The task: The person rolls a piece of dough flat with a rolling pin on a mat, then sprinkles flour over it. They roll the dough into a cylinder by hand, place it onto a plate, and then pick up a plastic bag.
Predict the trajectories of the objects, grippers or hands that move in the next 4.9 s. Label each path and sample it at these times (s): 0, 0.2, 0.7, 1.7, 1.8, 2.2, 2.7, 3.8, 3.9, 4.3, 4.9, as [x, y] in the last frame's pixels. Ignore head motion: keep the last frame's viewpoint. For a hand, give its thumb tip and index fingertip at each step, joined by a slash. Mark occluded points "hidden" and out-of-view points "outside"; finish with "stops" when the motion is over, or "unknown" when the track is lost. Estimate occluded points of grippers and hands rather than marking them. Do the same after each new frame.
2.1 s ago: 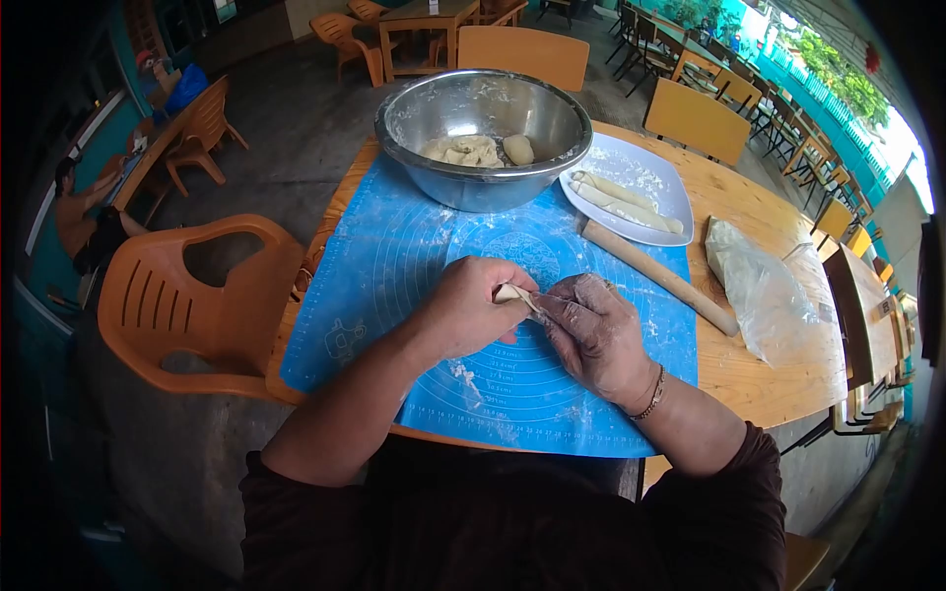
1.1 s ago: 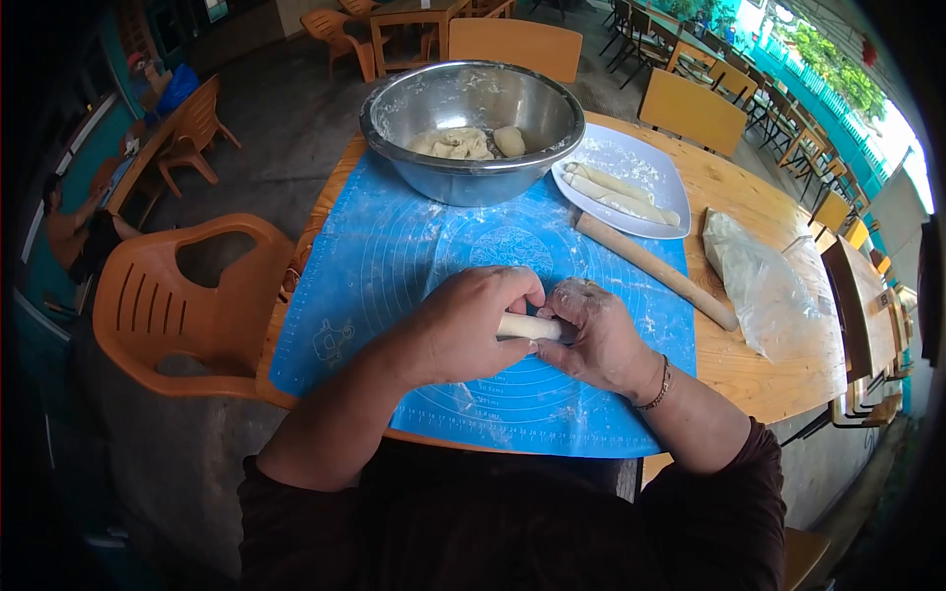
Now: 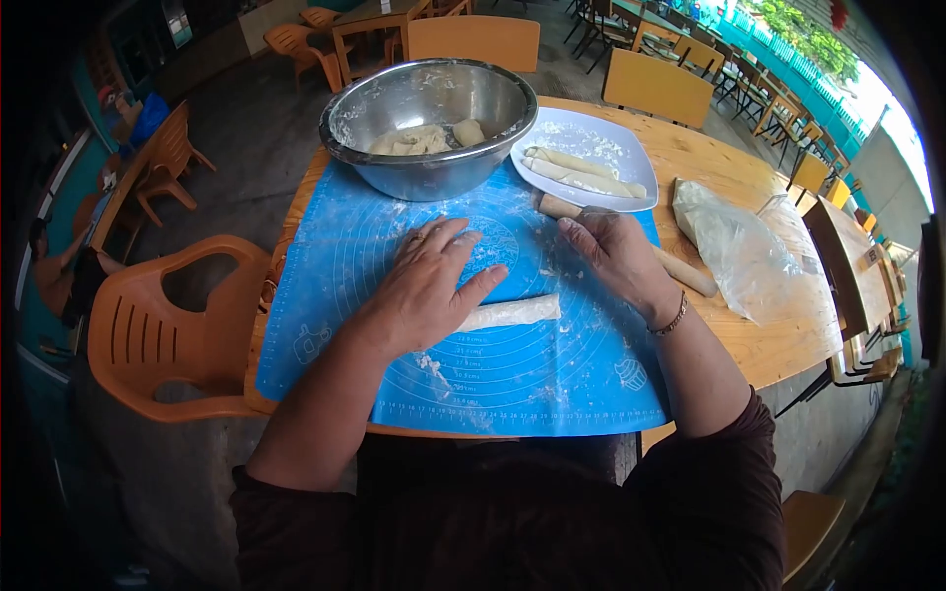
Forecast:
hand-rolled dough cylinder: [495, 315] [503, 313] [497, 315] [604, 307] [598, 313] [581, 298] [599, 305] [602, 308] [601, 308] [601, 308] [594, 312]
left hand: [505, 286]/[474, 242] [502, 296]/[478, 259] [483, 342]/[461, 314] [562, 313]/[572, 296] [556, 321]/[566, 306] [562, 316]/[565, 299] [563, 311]/[576, 300] [578, 313]/[577, 305] [578, 313]/[581, 301] [573, 319]/[583, 297] [563, 318]/[565, 301]
right hand: [560, 229]/[570, 253] [550, 244]/[551, 261] [608, 356]/[605, 347] [645, 324]/[639, 301] [646, 330]/[638, 307] [585, 318]/[579, 287] [620, 317]/[627, 301] [618, 321]/[623, 300] [619, 322]/[623, 301] [627, 320]/[628, 302] [617, 329]/[629, 305]

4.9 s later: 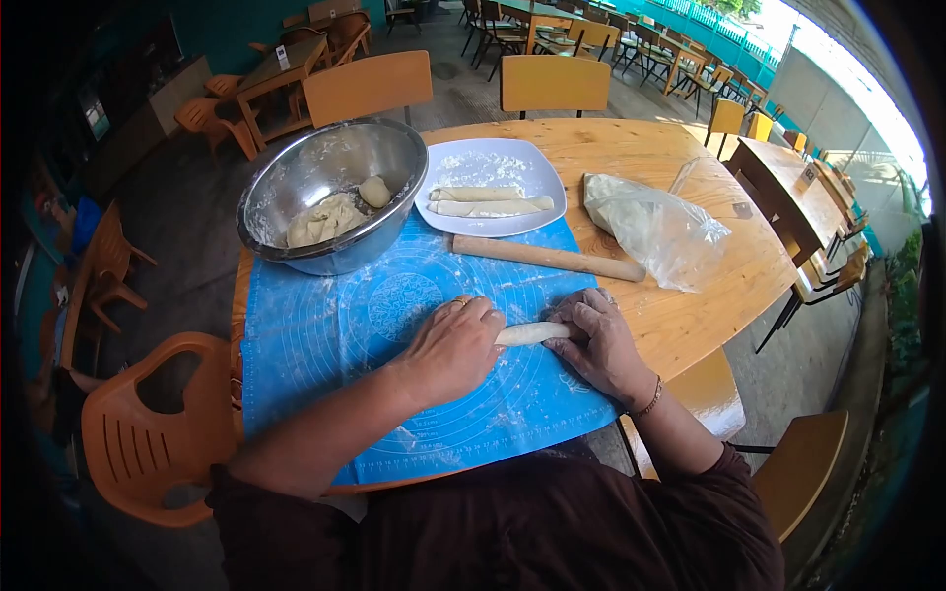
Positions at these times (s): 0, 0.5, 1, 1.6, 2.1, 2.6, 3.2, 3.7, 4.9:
hand-rolled dough cylinder: [525, 334] [531, 329] [524, 325] [514, 327] [502, 331] [506, 331] [503, 334] [500, 330] [523, 318]
left hand: [498, 348]/[495, 331] [507, 345]/[514, 314] [497, 343]/[506, 319] [478, 324]/[492, 310] [493, 353]/[505, 327] [500, 342]/[502, 315] [495, 351]/[491, 335] [493, 345]/[490, 327] [502, 330]/[513, 300]
right hand: [552, 343]/[556, 319] [564, 335]/[561, 312] [557, 346]/[538, 307] [560, 328]/[542, 308] [531, 350]/[513, 320] [540, 341]/[527, 308] [525, 347]/[518, 322] [521, 337]/[517, 319] [544, 329]/[538, 307]

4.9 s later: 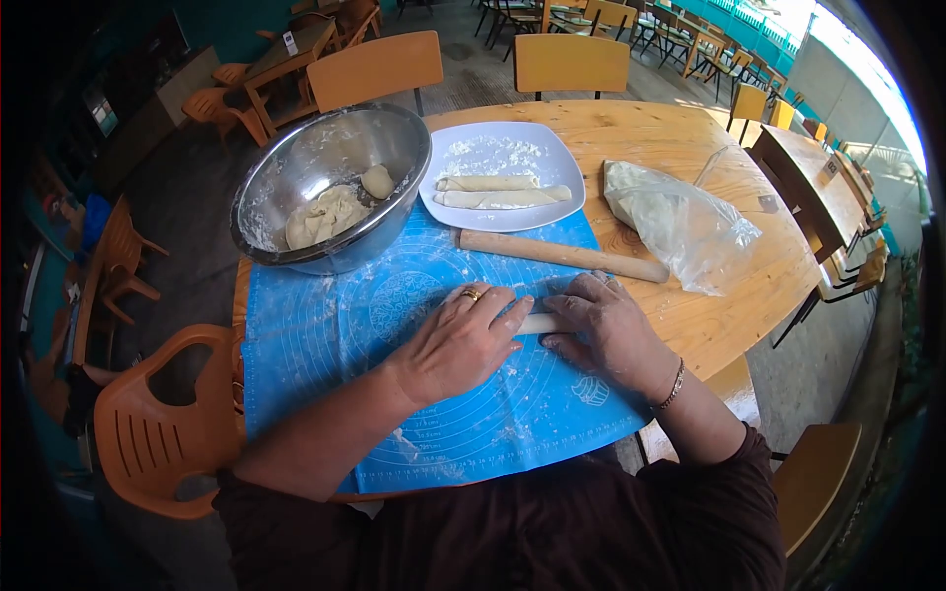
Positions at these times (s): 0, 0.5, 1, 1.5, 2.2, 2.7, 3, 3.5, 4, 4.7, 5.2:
hand-rolled dough cylinder: [535, 324] [531, 328] [520, 335] [515, 340] [523, 344] [517, 338] [510, 335] [535, 318] [547, 340] [538, 160] [508, 147]
left hand: [512, 336]/[524, 305] [515, 344]/[520, 322] [501, 355]/[497, 325] [498, 360]/[492, 329] [505, 364]/[486, 343] [507, 353]/[491, 333] [496, 341]/[484, 325] [502, 316]/[490, 306] [522, 354]/[512, 343] [501, 160]/[503, 140] [477, 149]/[473, 139]
right hand: [558, 336]/[552, 311] [558, 342]/[554, 319] [551, 350]/[548, 326] [551, 356]/[547, 328] [551, 360]/[555, 338] [516, 357]/[505, 308] [510, 363]/[505, 336] [545, 311]/[535, 324] [574, 328]/[568, 322] [563, 159]/[557, 156] [522, 150]/[518, 144]

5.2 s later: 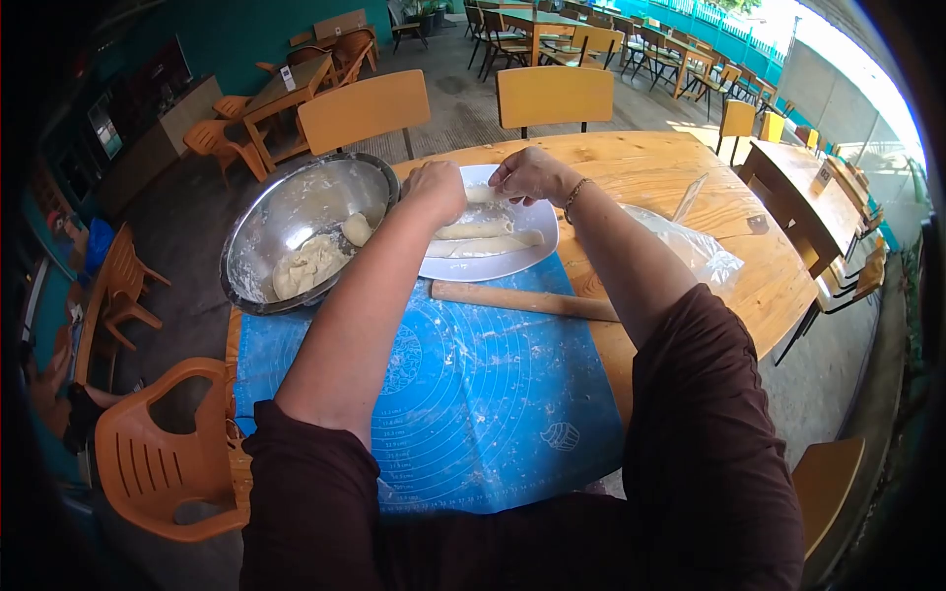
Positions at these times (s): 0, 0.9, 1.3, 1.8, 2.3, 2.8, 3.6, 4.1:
hand-rolled dough cylinder: [479, 194] [475, 212] [472, 213] [486, 214] [452, 215] [449, 217] [464, 222] [464, 222]
clear plastic bag of flour: [684, 248] [684, 248] [684, 248] [684, 248] [684, 248] [684, 248] [671, 273] [662, 251]
left hand: [450, 197]/[447, 186] [433, 217]/[435, 213] [429, 210]/[432, 208] [451, 224]/[457, 220] [487, 261]/[463, 238] [491, 264]/[463, 233] [627, 295]/[618, 261] [675, 302]/[653, 245]
right hand: [495, 195]/[492, 188] [494, 214]/[487, 207] [493, 201]/[485, 207] [509, 208]/[509, 210] [498, 219]/[498, 220] [490, 222]/[494, 222] [747, 278]/[733, 276] [661, 291]/[656, 284]

